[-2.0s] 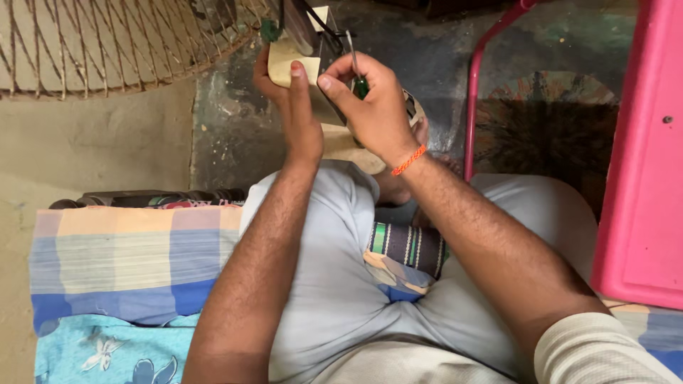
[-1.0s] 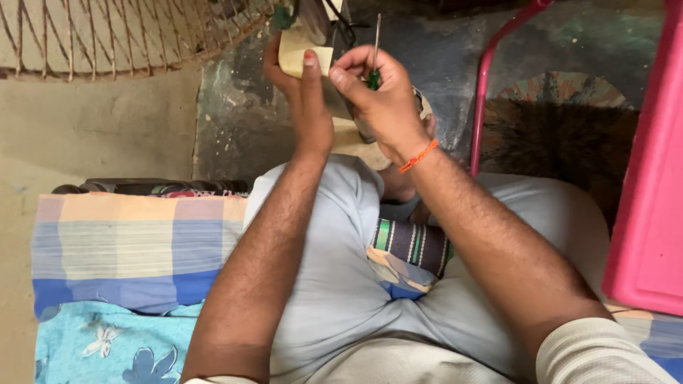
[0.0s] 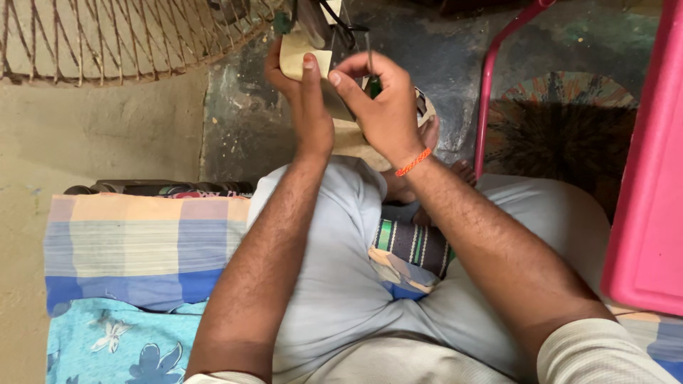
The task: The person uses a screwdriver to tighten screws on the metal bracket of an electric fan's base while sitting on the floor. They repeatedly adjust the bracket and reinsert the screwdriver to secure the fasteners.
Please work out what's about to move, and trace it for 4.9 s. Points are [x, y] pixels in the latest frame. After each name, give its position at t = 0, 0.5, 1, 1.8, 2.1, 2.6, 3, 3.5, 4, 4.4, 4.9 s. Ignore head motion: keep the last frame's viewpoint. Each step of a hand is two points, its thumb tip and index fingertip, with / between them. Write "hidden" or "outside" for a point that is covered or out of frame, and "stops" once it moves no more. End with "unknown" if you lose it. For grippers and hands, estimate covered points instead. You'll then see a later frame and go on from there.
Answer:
small green-handled screwdriver: [372, 77] [375, 77] [373, 79] [392, 80] [387, 89] [381, 91] [382, 86] [381, 80] [383, 79] [381, 79] [384, 92]
right hand: [336, 76]/[340, 72] [338, 80]/[337, 70] [336, 82]/[339, 72] [387, 93]/[382, 68] [381, 101]/[369, 71] [376, 102]/[365, 75] [377, 95]/[379, 80] [378, 89]/[387, 76] [383, 85]/[392, 73] [380, 83]/[391, 74] [366, 96]/[381, 88]

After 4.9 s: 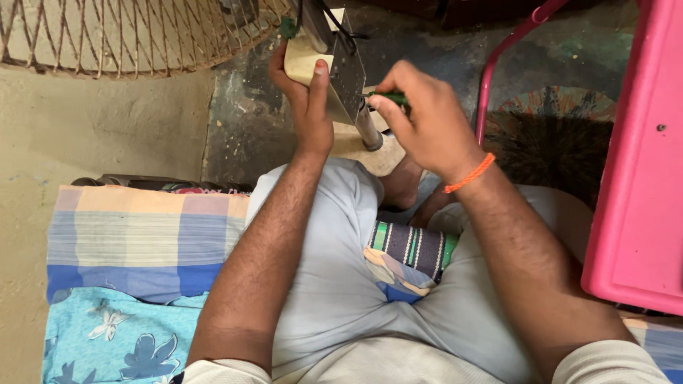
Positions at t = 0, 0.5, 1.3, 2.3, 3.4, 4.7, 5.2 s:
small green-handled screwdriver: [386, 96] [395, 76] [385, 80] [384, 85] [384, 89] [396, 79] [381, 88]
left hand: [316, 69]/[283, 44] [320, 69]/[284, 44] [321, 69]/[285, 44] [320, 71]/[286, 44] [313, 71]/[284, 44] [342, 89]/[285, 45] [338, 85]/[285, 44]
right hand: [370, 99]/[384, 92] [403, 71]/[408, 71] [394, 80]/[401, 73] [392, 91]/[398, 84] [393, 91]/[403, 88] [400, 87]/[393, 77] [384, 93]/[381, 84]

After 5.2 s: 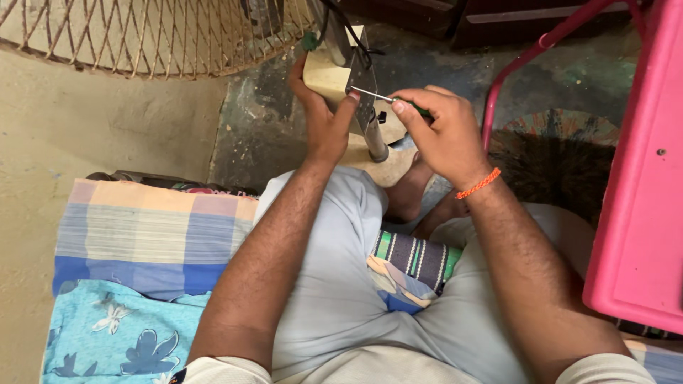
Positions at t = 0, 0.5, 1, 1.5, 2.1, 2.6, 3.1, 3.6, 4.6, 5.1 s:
small green-handled screwdriver: [394, 100] [395, 104] [395, 101] [395, 94] [378, 93] [392, 96] [394, 102] stops
right hand: [396, 106]/[393, 97] [399, 105]/[395, 109] [395, 99]/[395, 111] [394, 103]/[405, 88] [382, 100]/[381, 91] [386, 105]/[395, 91] [392, 110]/[403, 97] [391, 99]/[404, 101] [396, 107]/[406, 105] [395, 102]/[410, 106]

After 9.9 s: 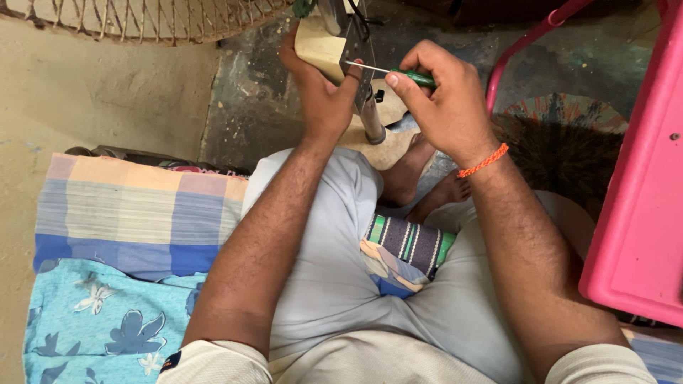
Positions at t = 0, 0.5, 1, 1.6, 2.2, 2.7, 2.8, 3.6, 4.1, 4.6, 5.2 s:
right hand: [390, 76]/[406, 75] [387, 56]/[402, 81] [392, 65]/[411, 71] [396, 70]/[406, 74] [394, 66]/[409, 71] [398, 68]/[409, 74] [401, 60]/[409, 85] [392, 64]/[401, 84] [385, 72]/[406, 76] stops

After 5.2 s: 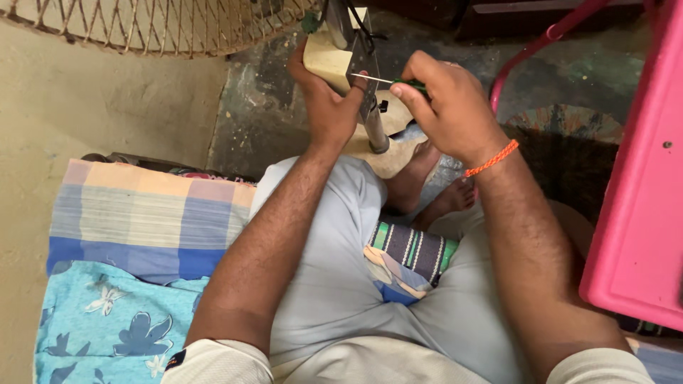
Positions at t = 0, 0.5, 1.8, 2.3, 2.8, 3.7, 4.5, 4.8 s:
small green-handled screwdriver: [398, 82] [397, 81] [434, 229] outside outside [436, 44] [401, 33] [397, 30]
cream pedestal fan with wire cage: [335, 55] [336, 57] [337, 45] [353, 40] [357, 32] [335, 57] [337, 48] [330, 47]
small metal screw: hidden hidden outside outside outside [373, 39] [372, 19] [366, 18]
left hand: [363, 76]/[306, 39] [361, 76]/[305, 40] [360, 53]/[288, 25] [357, 66]/[298, 34] [348, 57]/[301, 34] [365, 70]/[300, 39] [363, 70]/[305, 40] [355, 71]/[301, 40]
right hand: [393, 88]/[410, 83] [388, 86]/[410, 78] [432, 243]/[423, 217] outside outside [388, 42]/[392, 31] [370, 27]/[369, 23] [364, 26]/[364, 22]

